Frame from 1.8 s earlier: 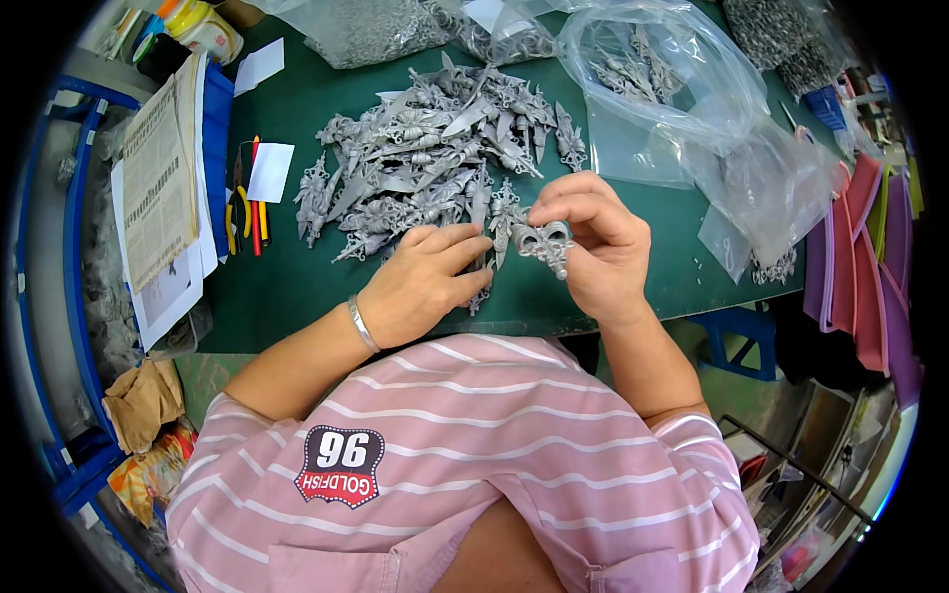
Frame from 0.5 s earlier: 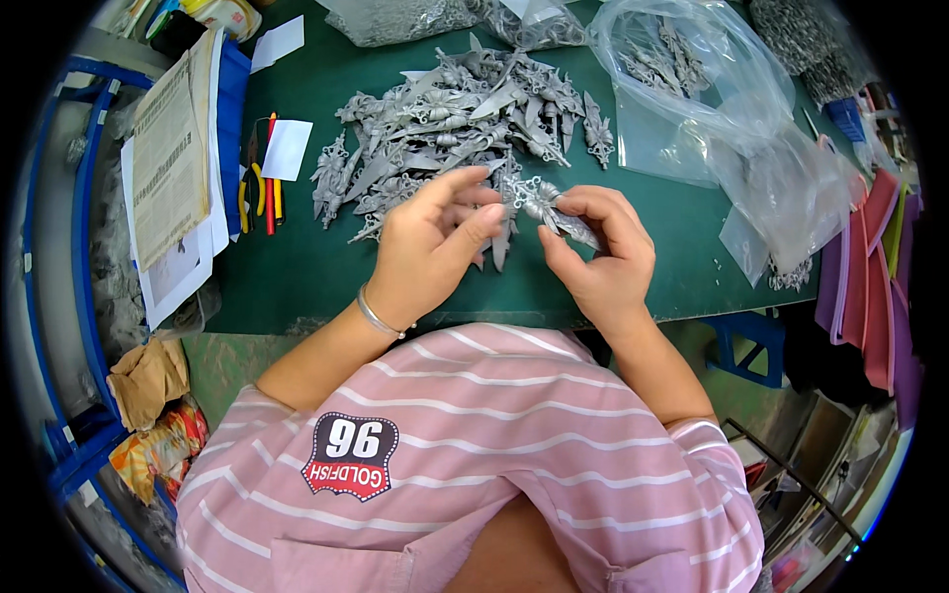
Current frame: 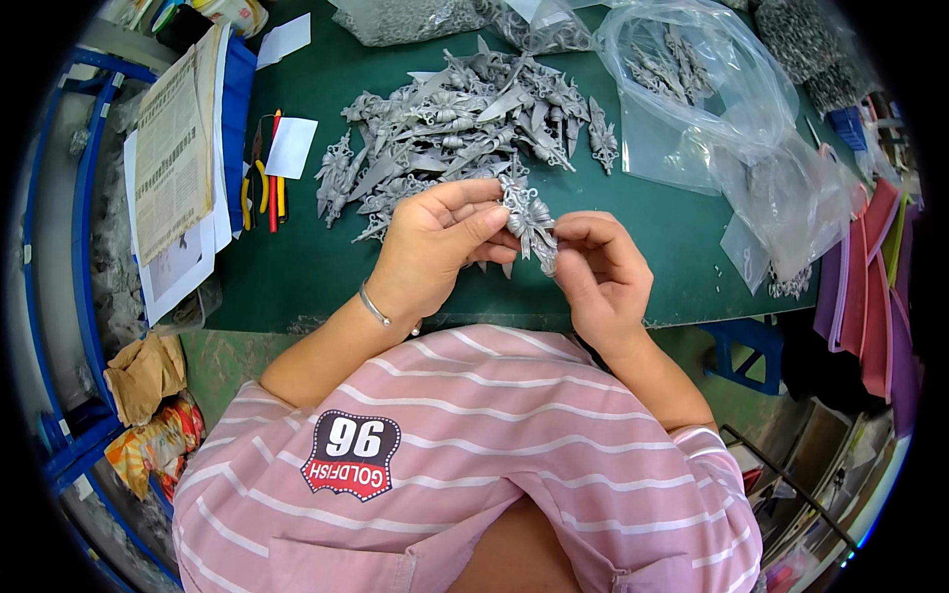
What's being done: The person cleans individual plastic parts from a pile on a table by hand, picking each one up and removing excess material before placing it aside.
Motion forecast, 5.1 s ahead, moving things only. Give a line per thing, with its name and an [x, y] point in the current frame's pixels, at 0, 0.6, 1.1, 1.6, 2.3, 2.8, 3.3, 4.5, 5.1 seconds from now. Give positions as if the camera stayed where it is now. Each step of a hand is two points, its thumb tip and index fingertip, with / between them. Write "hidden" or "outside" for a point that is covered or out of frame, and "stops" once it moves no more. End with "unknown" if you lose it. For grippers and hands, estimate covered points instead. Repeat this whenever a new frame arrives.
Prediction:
gray plastic toy sword: [529, 222] [533, 232] [558, 254] [546, 240] [467, 259] [429, 227] [457, 245] [460, 255] [437, 241]
gray plastic toy sword: hidden hidden hidden hidden hidden [514, 220] [540, 245] [543, 234] [863, 258]
left hand: [497, 209]/[504, 188] [504, 225]/[512, 207] [503, 229]/[514, 216] [515, 244]/[524, 234] [461, 198]/[499, 207] [472, 223]/[471, 204] [512, 258]/[511, 238] [514, 260]/[507, 228] [487, 239]/[483, 233]
right hand: [554, 248]/[560, 231] [543, 262]/[547, 247] [556, 261]/[558, 242] [579, 233]/[582, 214] [513, 302]/[515, 288] [534, 247]/[541, 231] [540, 262]/[546, 243] [532, 270]/[552, 235] [853, 253]/[852, 256]

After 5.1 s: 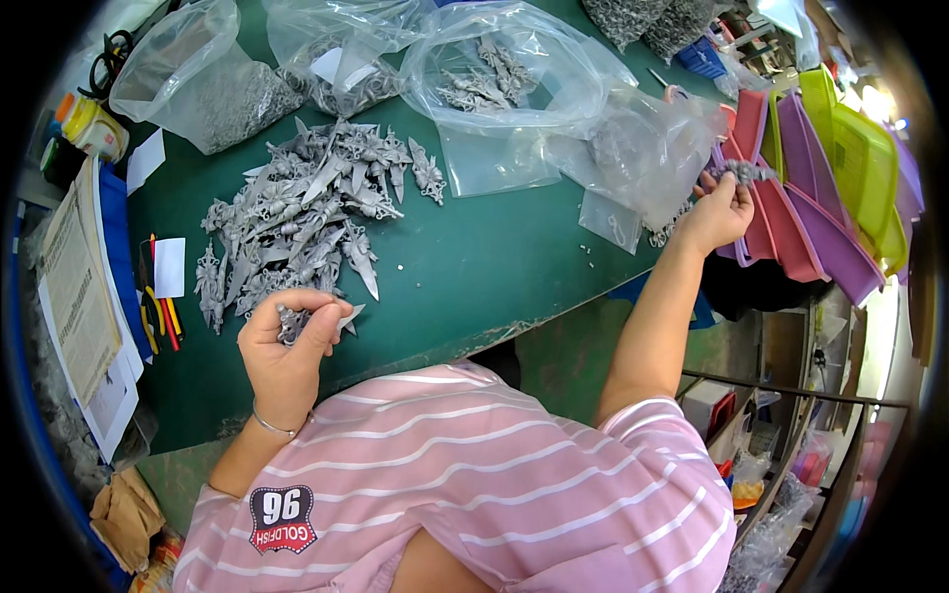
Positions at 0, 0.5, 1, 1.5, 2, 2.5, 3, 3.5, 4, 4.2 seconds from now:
gray plastic toy sword: [292, 323] [282, 318] [289, 309] [310, 290] [294, 297] [308, 305] [295, 296] stops
gray plastic toy sword: hidden hidden [370, 197] [371, 249] [389, 266] [370, 273] [385, 259] [359, 265] stops
gray plastic toy sword: [426, 173] [426, 173] [426, 173] [426, 173] [426, 173] [426, 173] [426, 173] [426, 173] [426, 183] [416, 239]
left hand: [332, 308]/[329, 304] [323, 301]/[321, 296] [325, 295]/[320, 283] [353, 285]/[347, 269] [331, 279]/[328, 269] [341, 286]/[351, 287] [324, 265]/[330, 252] [317, 256]/[326, 239] stops
right hand: [725, 173]/[726, 177] [680, 126]/[686, 120] [400, 206]/[406, 194] [383, 255]/[380, 224] [379, 282]/[379, 259] [390, 276]/[378, 256] [380, 300]/[386, 270] [406, 291]/[377, 280] [419, 188]/[420, 172] [418, 240]/[417, 229]

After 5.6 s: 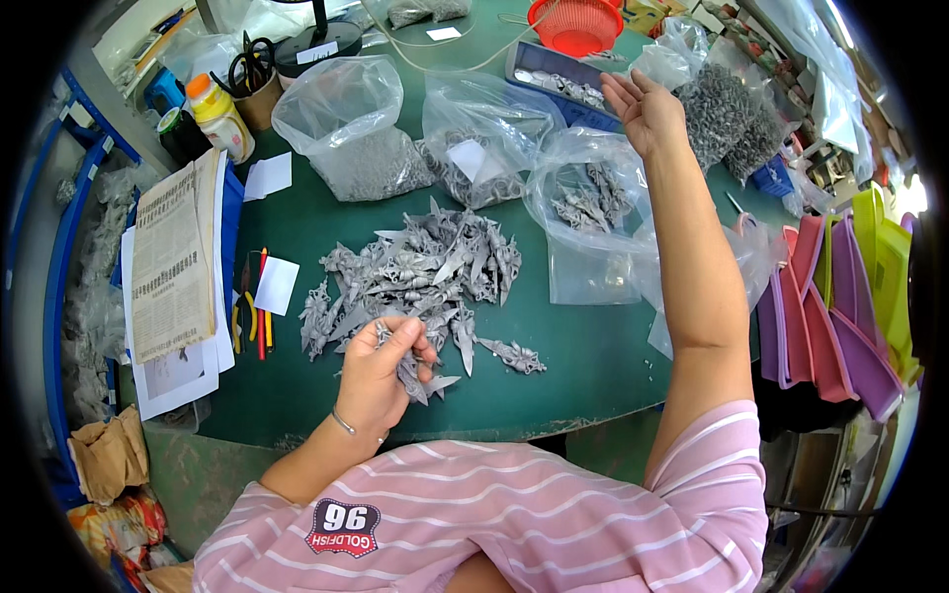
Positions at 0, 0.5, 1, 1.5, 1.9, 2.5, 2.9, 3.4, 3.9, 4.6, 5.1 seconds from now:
gray plastic toy sword: [400, 363] [407, 368] [430, 371] [419, 361] [416, 364] [413, 365] [414, 358] [428, 374] [418, 368] [399, 358] [413, 355]
gray plastic toy sword: [515, 356] [509, 356] [470, 351] [469, 366] [461, 361] [480, 367] [486, 364] [486, 374] [495, 373] [397, 355] [425, 358]
gray plastic toy sword: [463, 332] [463, 332] [463, 332] [463, 332] [463, 332] [463, 332] [463, 332] [463, 332] [463, 332] [488, 321] [464, 354]
left hand: [410, 322]/[414, 328] [424, 329]/[430, 331] [462, 358]/[471, 361] [452, 345]/[457, 344] [440, 338]/[445, 343] [457, 359]/[464, 350] [452, 351]/[455, 359] [467, 361]/[472, 370] [442, 339]/[462, 341] [431, 350]/[426, 338] [457, 360]/[445, 335]
right hand: [628, 67]/[617, 70] [521, 362]/[524, 342] [490, 335]/[505, 293] [479, 358]/[482, 311] [476, 372]/[467, 358] [486, 366]/[483, 350] [493, 360]/[489, 347] [503, 349]/[497, 338] [502, 366]/[511, 348] [499, 339]/[501, 318] [480, 372]/[482, 346]

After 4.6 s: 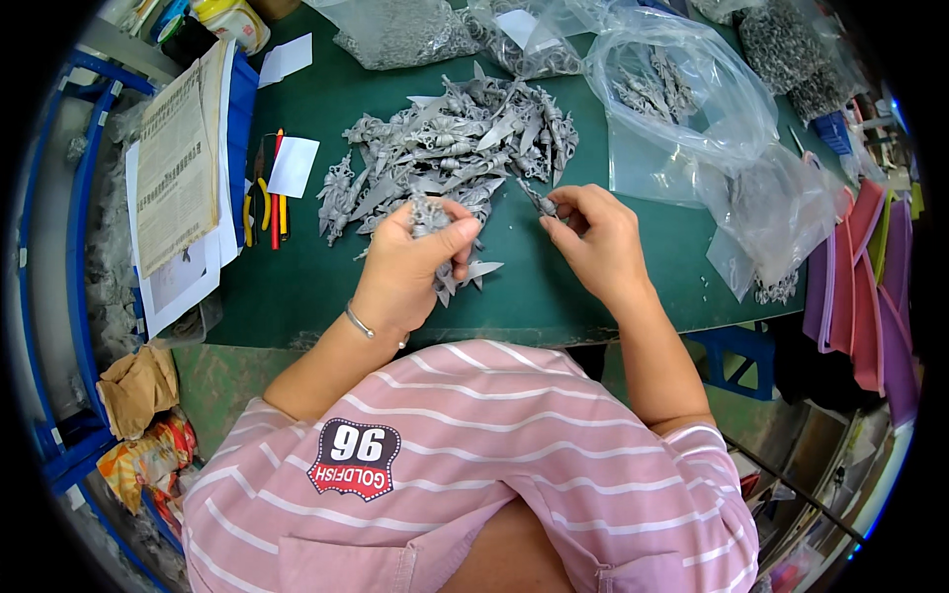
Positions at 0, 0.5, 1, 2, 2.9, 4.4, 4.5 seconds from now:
gray plastic toy sword: [433, 234] [451, 231] [442, 232] [452, 237] [446, 238] [411, 238] [410, 237]
gray plastic toy sword: [430, 222] [468, 226] [462, 221] [468, 227] [466, 231] [407, 223] [405, 222]
gray plastic toy sword: [541, 202] [512, 234] [544, 236] [543, 245] [533, 230] hidden hidden
left hand: [473, 225]/[468, 213] [505, 239]/[491, 209] [507, 239]/[493, 203] [506, 242]/[501, 222] [508, 249]/[493, 221] [441, 213]/[438, 204] [440, 212]/[437, 202]
right hand: [552, 225]/[556, 200] [530, 257]/[534, 226] [545, 251]/[553, 231] [549, 248]/[555, 233] [554, 244]/[556, 217] [612, 222]/[620, 203] [547, 248]/[553, 229]

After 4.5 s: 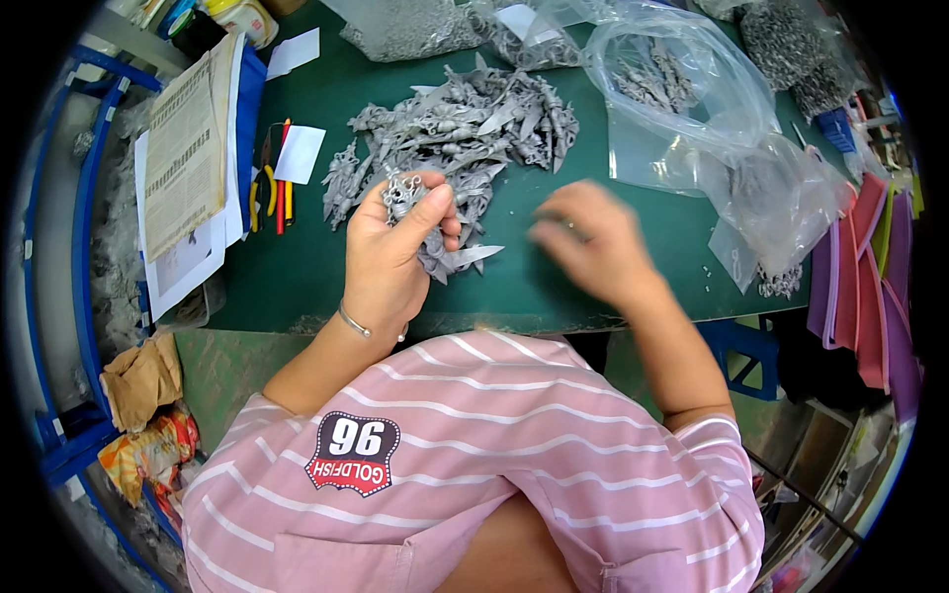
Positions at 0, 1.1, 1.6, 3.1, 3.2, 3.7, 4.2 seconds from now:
gray plastic toy sword: [411, 216] [446, 235] [444, 231] [450, 219] [455, 220] [469, 285] [406, 164]
gray plastic toy sword: [406, 202] [465, 232] [463, 226] [453, 205] [458, 207] hidden hidden
gray plastic toy sword: [467, 258] [529, 230] [549, 225] [530, 219] [532, 221] [475, 232] [454, 165]
left hand: [440, 191]/[437, 183] [514, 243]/[495, 216] [512, 242]/[493, 211] [491, 211]/[484, 198] [497, 216]/[486, 201] [482, 220]/[510, 220] [420, 132]/[419, 114]
right hand: [547, 231]/[553, 212] [529, 241]/[532, 226] [538, 241]/[543, 221] [565, 205]/[568, 189] [562, 206]/[570, 182] [494, 211]/[480, 194] [534, 175]/[521, 161]

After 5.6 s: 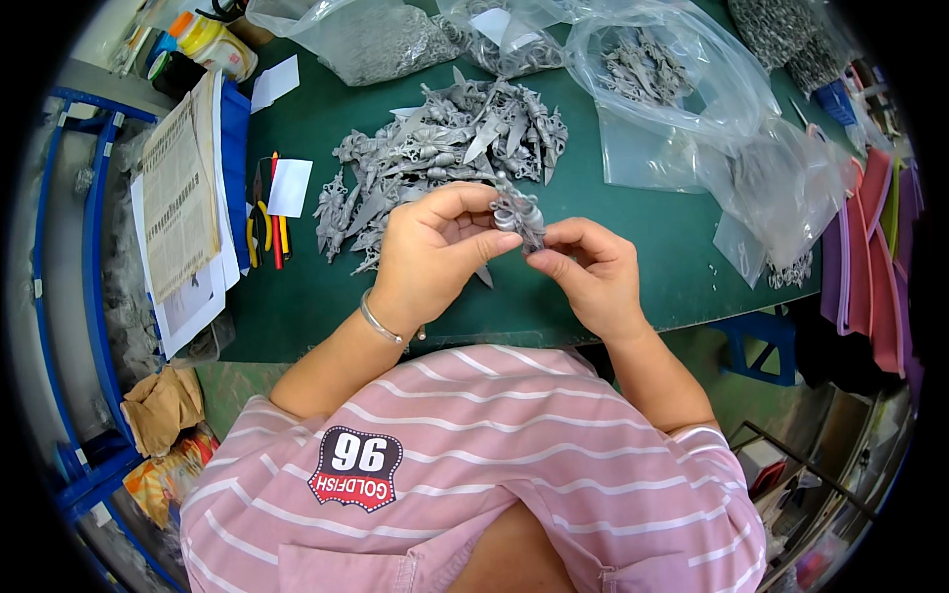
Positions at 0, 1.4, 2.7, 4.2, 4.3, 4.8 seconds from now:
gray plastic toy sword: [517, 216] [454, 260] [436, 281] [431, 288] [432, 301] [409, 277]
gray plastic toy sword: hidden hidden [527, 273] [454, 256] [450, 280] [442, 275]
gray plastic toy sword: hidden hidden [494, 224] [494, 224] [494, 224] [529, 231]
left hand: [509, 242]/[504, 198] [417, 231]/[465, 229] [499, 299]/[494, 276] [413, 229]/[447, 220] [422, 236]/[453, 230] [434, 249]/[435, 240]
right hand: [533, 260]/[536, 241] [490, 336]/[488, 330] [546, 290]/[556, 273] [502, 304]/[501, 286] [498, 317]/[494, 297] [546, 261]/[556, 227]

